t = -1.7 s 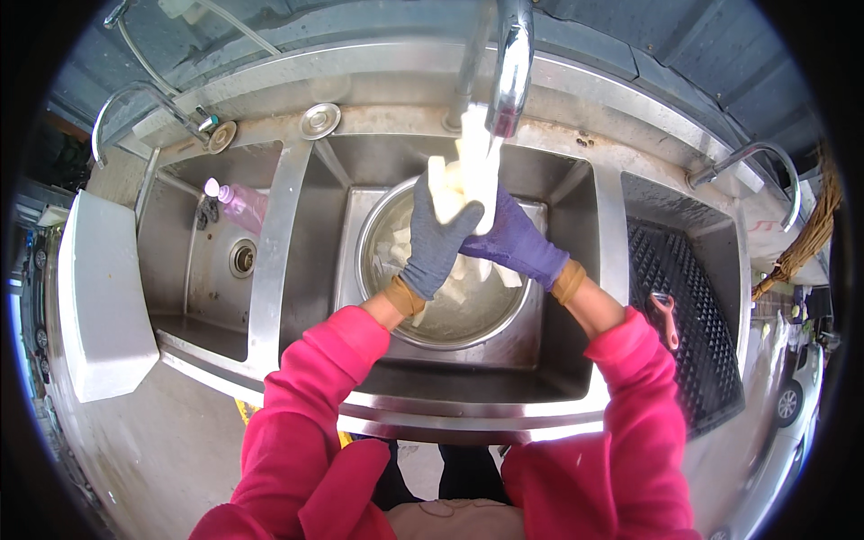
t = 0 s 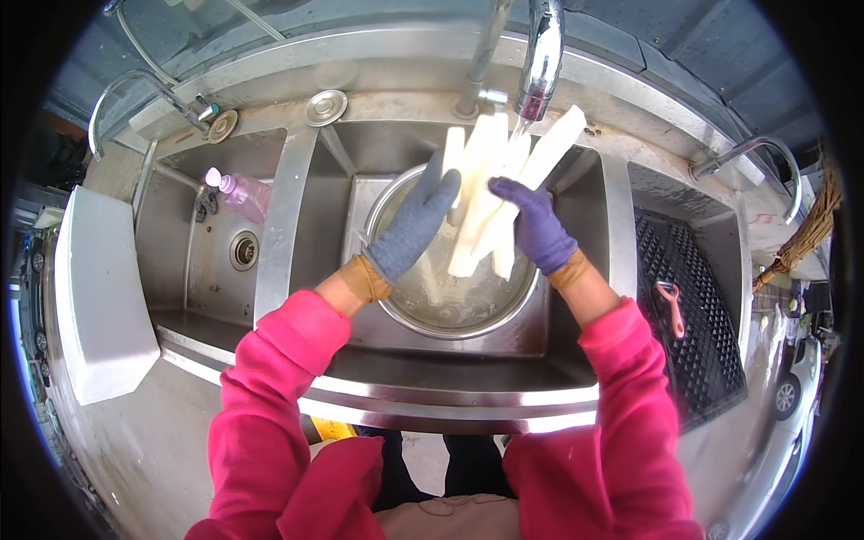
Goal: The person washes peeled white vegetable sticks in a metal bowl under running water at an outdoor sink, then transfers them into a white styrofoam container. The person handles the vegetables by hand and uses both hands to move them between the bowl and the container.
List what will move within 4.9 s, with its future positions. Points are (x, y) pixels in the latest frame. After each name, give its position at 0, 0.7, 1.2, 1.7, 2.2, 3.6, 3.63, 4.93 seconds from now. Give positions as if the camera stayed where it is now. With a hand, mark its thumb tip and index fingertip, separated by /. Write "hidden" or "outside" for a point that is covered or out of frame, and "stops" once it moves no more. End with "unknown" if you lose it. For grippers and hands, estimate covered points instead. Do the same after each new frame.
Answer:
bunch of peeled white vegetable sticks: (497, 189) (500, 207) (515, 184) (533, 149) (519, 253) hidden hidden hidden
left hand: (463, 181)/(451, 152) (420, 250)/(401, 228) (342, 283)/(339, 261) (263, 314)/(277, 292) (178, 385)/(189, 370) (107, 390)/(87, 377) (106, 391)/(86, 378) (427, 232)/(405, 222)
right hand: (491, 196)/(487, 173) (474, 250)/(483, 199) (487, 200)/(496, 175) (571, 115)/(541, 105) (544, 220)/(521, 210) (140, 193)/(144, 181) (192, 170)/(195, 160) (481, 225)/(497, 206)

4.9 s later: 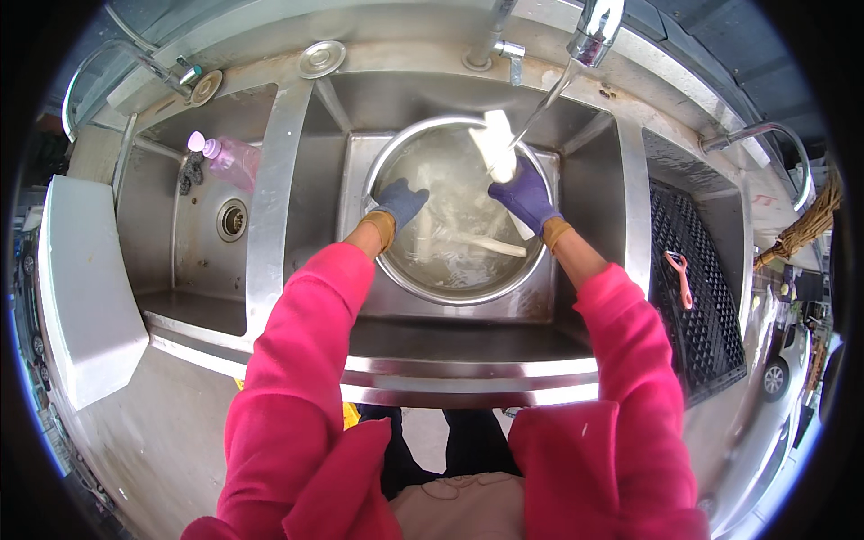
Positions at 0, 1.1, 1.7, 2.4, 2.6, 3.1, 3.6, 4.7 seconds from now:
bunch of peeled white vegetable sticks: (498, 155) (484, 184) (524, 143) (517, 147) (520, 144) (506, 147) (504, 160) (539, 156)
left hand: (430, 192)/(404, 181) (488, 188)/(484, 176) (530, 183)/(511, 142) (541, 179)/(517, 134) (537, 180)/(519, 131) (537, 154)/(509, 112) (529, 130)/(521, 131) (514, 195)/(491, 125)
right hand: (490, 185)/(505, 165) (477, 206)/(478, 188) (494, 204)/(521, 143) (507, 189)/(530, 127) (504, 187)/(522, 121) (501, 189)/(517, 113) (494, 176)/(484, 146) (535, 190)/(515, 159)

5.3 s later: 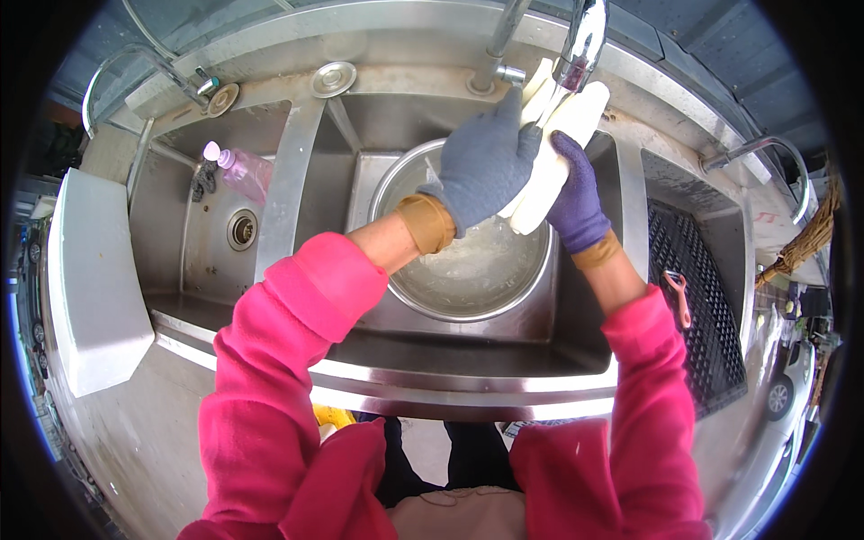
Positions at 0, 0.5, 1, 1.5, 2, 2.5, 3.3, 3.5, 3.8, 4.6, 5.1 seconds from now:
bunch of peeled white vegetable sticks: (551, 148) (502, 237) (205, 204) (50, 268) hidden hidden hidden hidden hidden hidden hidden
bunch of peeled white vegetable sticks: hidden hidden hidden hidden hidden hidden (464, 238) (488, 209) (413, 236) (511, 179) (547, 156)
left hand: (536, 132)/(516, 86) (486, 207)/(483, 213) (173, 200)/(185, 185) (31, 286)/(39, 278) (83, 305)/(82, 282) (68, 314)/(65, 300) (175, 339)/(166, 310) (182, 331)/(174, 301) (192, 327)/(185, 298) (178, 339)/(176, 314) (167, 373)/(163, 353)
right hand: (555, 139)/(533, 127) (507, 215)/(491, 215) (178, 186)/(202, 173) (47, 260)/(49, 239) (57, 217)/(58, 223) (498, 211)/(501, 208) (456, 244)/(458, 230) (470, 217)/(467, 205) (408, 249)/(418, 227) (505, 184)/(496, 159) (536, 161)/(544, 139)

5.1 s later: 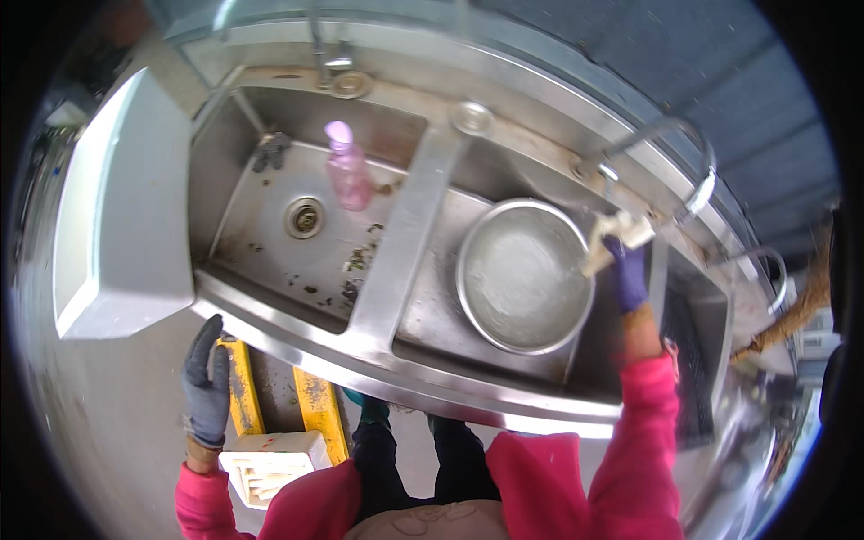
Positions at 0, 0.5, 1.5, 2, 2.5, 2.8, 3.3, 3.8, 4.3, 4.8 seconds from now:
bunch of peeled white vegetable sticks: (616, 239) (456, 118) hidden hidden hidden hidden hidden hidden hidden hidden
large round metal bowl: (525, 277) (525, 277) (525, 277) (525, 277) (528, 268) (517, 268) (506, 275) (543, 287) (460, 384) (311, 468)
left hand: (219, 349)/(217, 325) (191, 387)/(185, 370) (277, 443)/(279, 439) (284, 483)/(286, 476) (320, 411)/(330, 382) (469, 282)/(449, 269) (440, 288)/(441, 283) (467, 276)/(453, 283) (318, 450)/(321, 430) (280, 530)/(284, 523)
right hand: (609, 241)/(614, 225) (452, 104)/(448, 92) (155, 418)/(144, 403) (257, 411)/(247, 390) (590, 276)/(591, 267) (583, 264)/(591, 259) (570, 254)/(573, 260) (626, 266)/(618, 267) (590, 336)/(571, 320) (289, 439)/(301, 434)

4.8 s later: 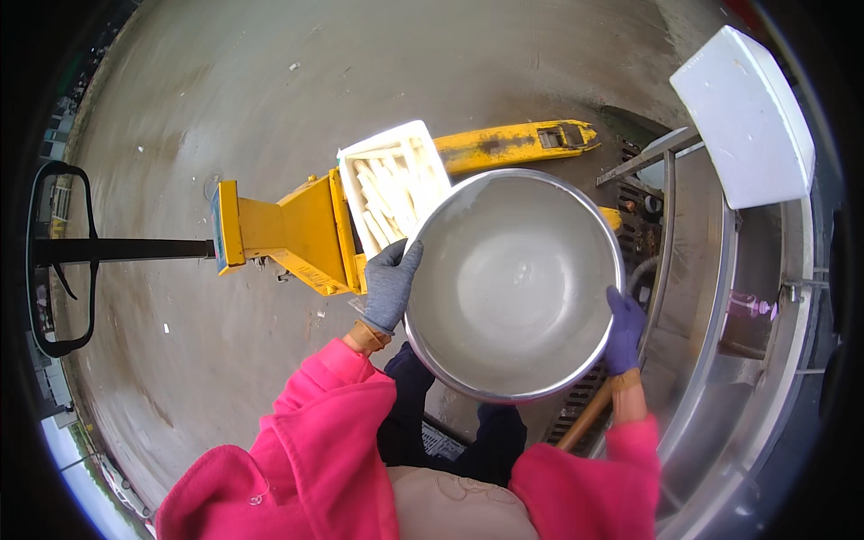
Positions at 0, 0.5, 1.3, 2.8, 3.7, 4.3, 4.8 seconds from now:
large round metal bowl: (513, 285) (442, 260) (452, 260) (448, 271) (709, 406) (725, 480) (690, 476)
left hand: (418, 246)/(417, 245) (372, 258)/(377, 263) (388, 260)/(391, 267) (377, 267)/(380, 274) (693, 305)/(688, 295) (698, 412)/(696, 405) (700, 415)/(701, 406)
right hand: (613, 289)/(606, 296) (513, 241)/(516, 251) (514, 233)/(518, 246) (510, 251)/(512, 261) (716, 486)/(726, 470) (725, 510)/(731, 505) (688, 502)/(696, 500)

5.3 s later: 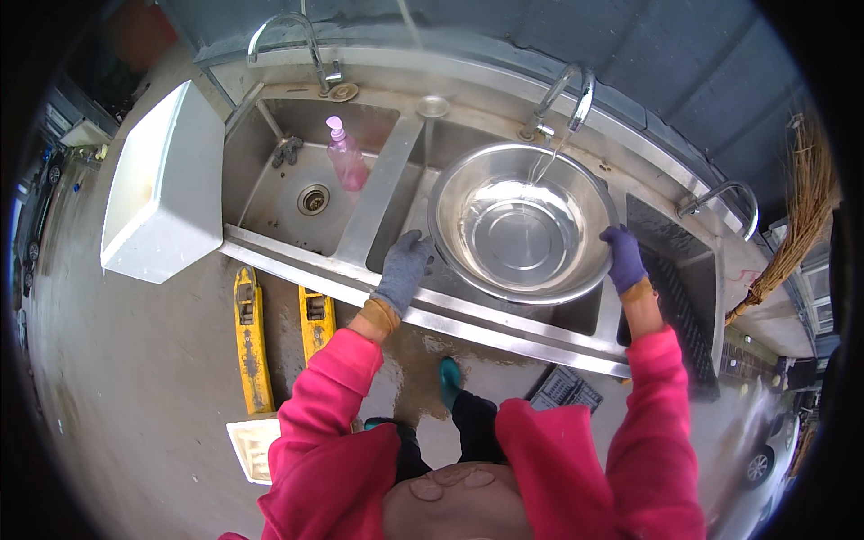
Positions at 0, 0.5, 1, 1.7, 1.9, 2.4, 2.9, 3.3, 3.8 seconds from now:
large round metal bowl: (522, 224) (487, 232) (480, 184) (507, 243) (522, 243) (514, 244) (513, 219) (521, 204) hidden
left hand: (428, 236)/(428, 234) (422, 206)/(420, 211) (402, 213)/(399, 220) (424, 268)/(423, 272) (436, 278)/(432, 277) (437, 254)/(436, 260) (367, 269)/(359, 254) (296, 399)/(295, 391) (302, 458)/(306, 456)
right hand: (606, 233)/(603, 225) (572, 227)/(558, 215) (569, 151)/(565, 147) (579, 180)/(574, 178) (584, 165)/(588, 171) (578, 209)/(577, 214) (574, 217)/(568, 218) (567, 204)/(568, 201) (289, 406)/(287, 401)

